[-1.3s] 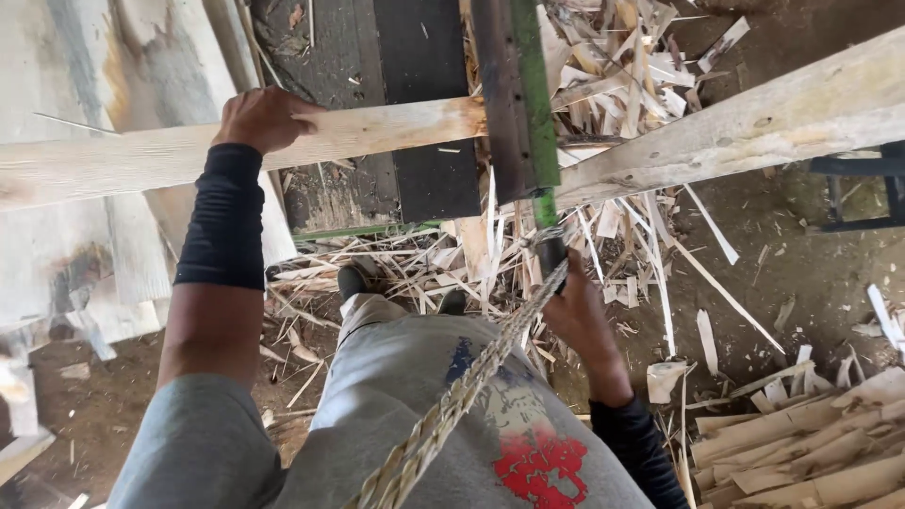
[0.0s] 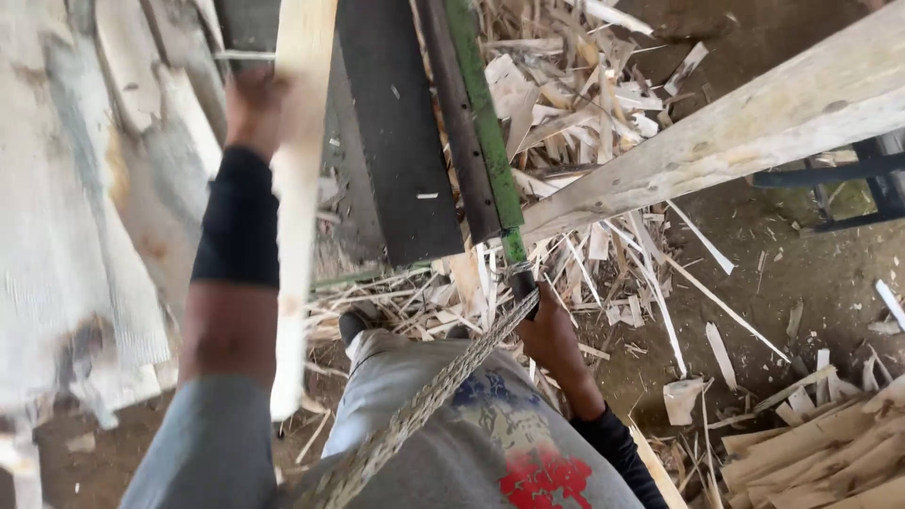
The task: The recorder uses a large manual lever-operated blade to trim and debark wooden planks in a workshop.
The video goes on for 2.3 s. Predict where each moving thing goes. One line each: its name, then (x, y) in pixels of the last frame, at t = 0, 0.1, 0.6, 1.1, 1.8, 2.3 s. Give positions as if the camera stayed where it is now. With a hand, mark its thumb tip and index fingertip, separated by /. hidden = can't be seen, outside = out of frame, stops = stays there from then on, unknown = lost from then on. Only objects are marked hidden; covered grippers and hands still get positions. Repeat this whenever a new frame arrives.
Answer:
long pale wooden strip: (300, 163) (321, 150) (332, 204) (390, 171) (257, 169) (245, 216)
green lever blade with black handle: (478, 134) (487, 138) (495, 177) (492, 170) (498, 164) (498, 164)
left hand: (287, 82)/(283, 73) (297, 55)/(285, 41) (341, 313)/(341, 311) (404, 256)/(398, 241) (443, 255)/(432, 243) (358, 224)/(360, 216)
right hand: (526, 322)/(533, 284) (523, 317)/(535, 280) (510, 324)/(532, 289) (518, 329)/(523, 302) (481, 276)/(480, 267) (508, 253)/(499, 248)

